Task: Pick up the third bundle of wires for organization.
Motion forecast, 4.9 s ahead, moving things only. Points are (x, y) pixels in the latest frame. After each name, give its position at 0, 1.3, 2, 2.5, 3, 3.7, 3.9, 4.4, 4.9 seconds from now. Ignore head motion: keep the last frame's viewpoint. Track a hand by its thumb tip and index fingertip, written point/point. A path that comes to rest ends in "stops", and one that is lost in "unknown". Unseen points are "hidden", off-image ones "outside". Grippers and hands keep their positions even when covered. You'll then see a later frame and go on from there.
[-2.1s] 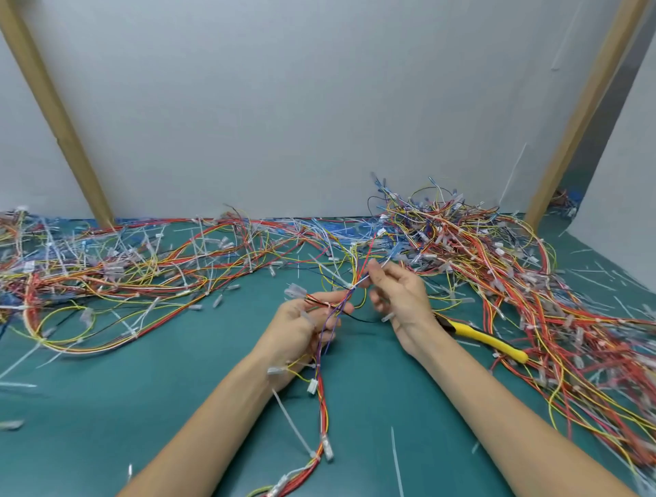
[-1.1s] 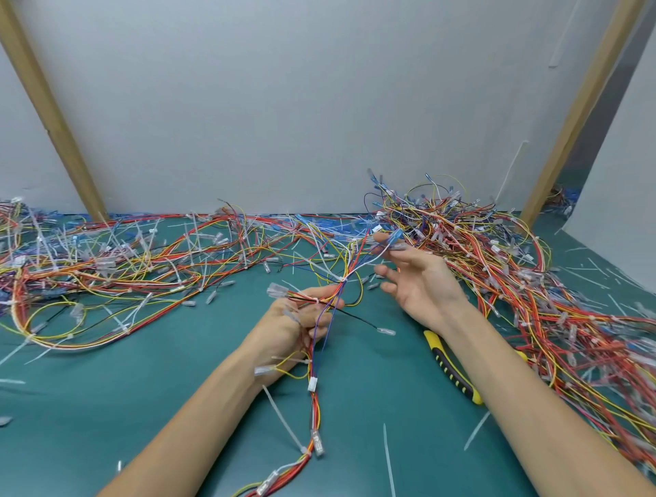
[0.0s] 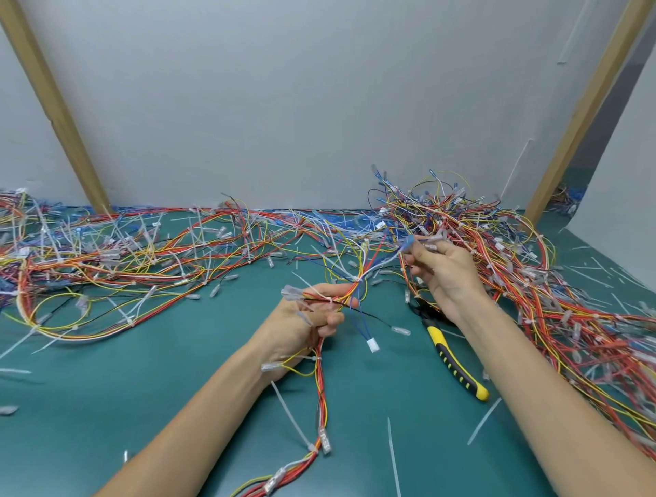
red and yellow wire bundle: (319, 357) (343, 355) (347, 357) (358, 345) (348, 347) (345, 345) (345, 349) (350, 351) (348, 345)
left hand: (340, 326)/(354, 297) (330, 283)/(338, 290) (348, 314)/(370, 306) (294, 296)/(303, 274) (319, 276)/(320, 286) (268, 277)/(266, 284) (277, 278)/(274, 287) (292, 271)/(288, 277) (271, 279)/(273, 280)
right hand: (409, 245)/(408, 242) (341, 275)/(349, 296) (355, 282)/(354, 291) (379, 285)/(379, 258) (390, 275)/(387, 255) (380, 270)/(377, 255) (377, 272)/(373, 258) (377, 271)/(367, 266) (375, 278)/(360, 264)

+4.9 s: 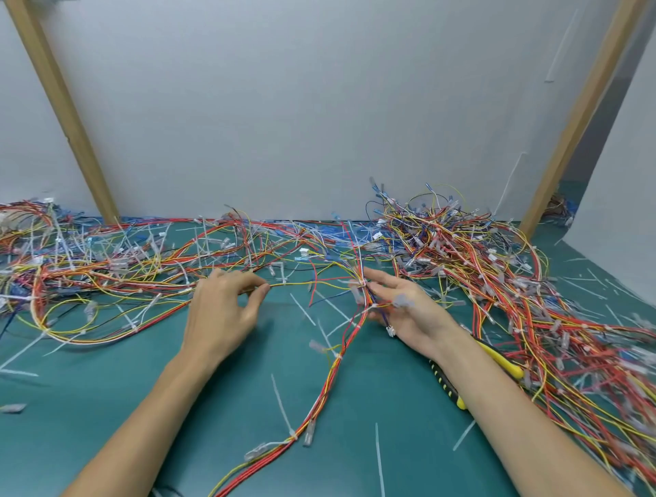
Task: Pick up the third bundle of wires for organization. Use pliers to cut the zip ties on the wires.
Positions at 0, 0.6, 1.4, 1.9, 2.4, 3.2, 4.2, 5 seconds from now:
red and yellow wire bundle: (340, 351) (346, 313) (283, 333) (271, 347) (267, 341) (260, 338) (258, 338) (260, 329)
yellow and black pliers: (490, 354) (490, 354) (490, 354) (490, 354) (490, 354) (431, 342) (380, 318) (379, 323)
left hand: (267, 287)/(269, 288) (375, 369)/(387, 357) (365, 316)/(382, 291) (355, 303)/(357, 287) (350, 305)/(350, 302) (336, 293)/(336, 297) (338, 303)/(338, 288) (342, 309)/(348, 282)
right hand: (367, 287)/(353, 273) (362, 296)/(364, 272) (364, 282)/(364, 289) (364, 286)/(365, 291) (361, 283)/(349, 293) (418, 364)/(458, 325) (374, 328)/(399, 316) (374, 332)/(401, 321)

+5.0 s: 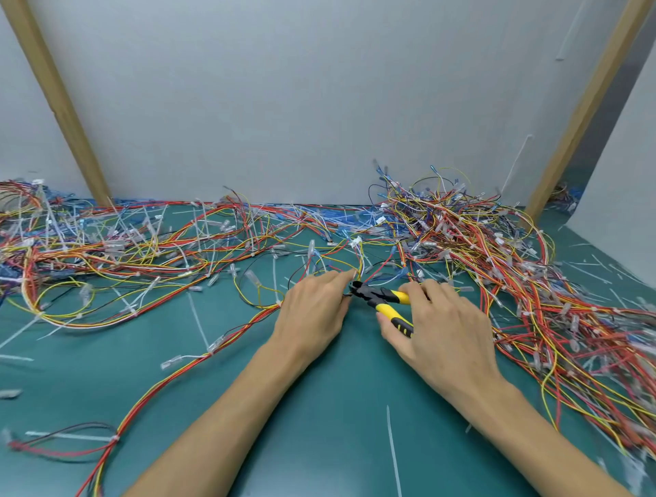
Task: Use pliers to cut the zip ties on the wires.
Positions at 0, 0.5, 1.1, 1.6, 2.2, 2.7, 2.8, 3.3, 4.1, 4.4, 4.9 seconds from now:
red and yellow wire bundle: (264, 313) (266, 312) (264, 320) (265, 322) (263, 330) (282, 349) (285, 352) (329, 344) (346, 283) (349, 260) (298, 305)
yellow and black pliers: (390, 305) (389, 305) (397, 310) (400, 310) (422, 280) (438, 289) (438, 290) (468, 289) (480, 293) (480, 288) (470, 289)
left hand: (349, 292)/(355, 265) (346, 294)/(356, 272) (355, 298)/(357, 274) (358, 300)/(362, 276) (366, 305)/(368, 282) (390, 314)/(400, 308) (393, 317)/(406, 312) (309, 271)/(317, 263) (228, 311)/(248, 308) (250, 262)/(266, 240) (364, 299)/(379, 312)
right hand: (383, 315)/(410, 305) (383, 311)/(409, 300) (384, 310)/(419, 317) (388, 313)/(426, 322) (401, 288)/(414, 316) (399, 303)/(405, 302) (399, 304)/(406, 299) (419, 299)/(429, 289) (436, 295)/(446, 284) (438, 295)/(442, 282) (430, 299)/(434, 286)

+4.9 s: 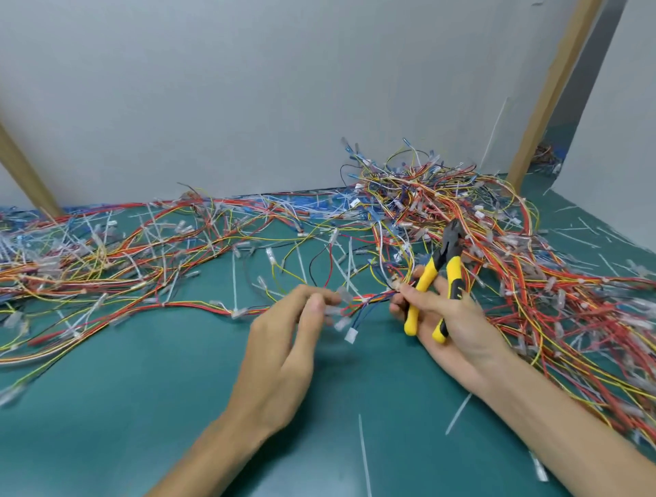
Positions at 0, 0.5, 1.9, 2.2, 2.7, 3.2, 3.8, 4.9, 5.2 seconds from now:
red and yellow wire bundle: (256, 310) (257, 314) (228, 317) (238, 298) (290, 304) (304, 309) (285, 305) (272, 313) (269, 311)
yellow and black pliers: (441, 277) (434, 275) (389, 284) (390, 285) (377, 295) (416, 278) (383, 292) (372, 306) (370, 308)
left hand: (323, 300)/(343, 311) (343, 305)/(345, 319) (331, 314)/(325, 313) (316, 299)/(331, 302) (326, 300)/(297, 262) (333, 324)/(332, 289) (315, 297)/(320, 294) (310, 295)/(307, 299) (301, 291)/(298, 295)
right hand: (401, 290)/(407, 273) (379, 292)/(394, 279) (375, 299)/(389, 272) (371, 303)/(379, 294) (364, 312)/(378, 307) (394, 304)/(388, 290) (372, 313)/(376, 294) (373, 333)/(371, 301) (378, 334)/(370, 299)

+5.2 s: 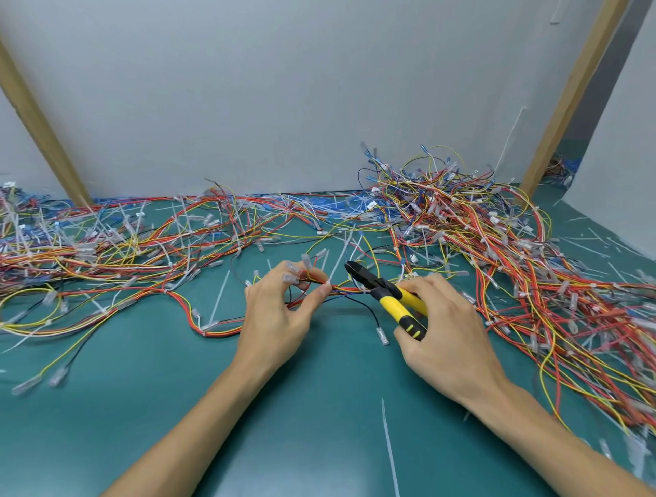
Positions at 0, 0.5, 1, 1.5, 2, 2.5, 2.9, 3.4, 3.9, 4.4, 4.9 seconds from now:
red and yellow wire bundle: (297, 300) (295, 297) (298, 302) (301, 300) (301, 300) (305, 300) (306, 303) (306, 302) (312, 309) (313, 307) (307, 310)
yellow and black pliers: (393, 301) (387, 307) (386, 313) (385, 318) (380, 320) (385, 320) (385, 322) (385, 322) (405, 289) (401, 288) (382, 319)
left hand: (327, 283)/(325, 287) (328, 288)/(325, 286) (335, 298)/(326, 291) (331, 301)/(329, 296) (333, 298)/(328, 300) (335, 304)/(331, 301) (337, 309)/(331, 308) (337, 306)/(331, 307) (306, 298)/(318, 282) (303, 300)/(306, 299) (300, 303)/(312, 311)
right hand: (400, 326)/(392, 294) (400, 330)/(404, 313) (391, 336)/(398, 313) (395, 343)/(405, 333) (373, 326)/(409, 336) (376, 327)/(416, 340) (375, 327)/(422, 343) (376, 327)/(420, 342) (397, 289)/(418, 319) (396, 295)/(416, 318) (375, 326)/(400, 325)

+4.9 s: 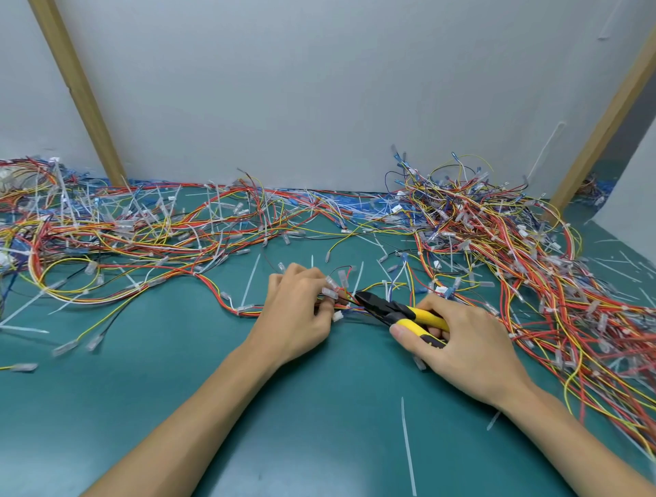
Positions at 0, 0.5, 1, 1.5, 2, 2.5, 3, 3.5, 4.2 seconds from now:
red and yellow wire bundle: (330, 304) (326, 305) (351, 306) (349, 314) (344, 322) (356, 321) (365, 315) (290, 323) (281, 326)
yellow and black pliers: (406, 320) (415, 301) (434, 296) (438, 296) (408, 314) (422, 301) (442, 285) (454, 290) (441, 290)
left hand: (323, 297)/(336, 306) (356, 310)/(348, 304) (372, 304)/(360, 312) (363, 306)/(357, 328) (365, 317)/(367, 320) (379, 319)/(372, 312) (387, 315)/(380, 310) (380, 297)/(380, 316) (386, 301)/(375, 327)
right hand: (400, 326)/(422, 327) (409, 305)/(432, 321) (400, 316)/(409, 308) (406, 311)/(412, 308) (386, 330)/(411, 322) (400, 313)/(427, 324) (414, 304)/(427, 313) (419, 304)/(431, 307) (413, 307)/(423, 311)

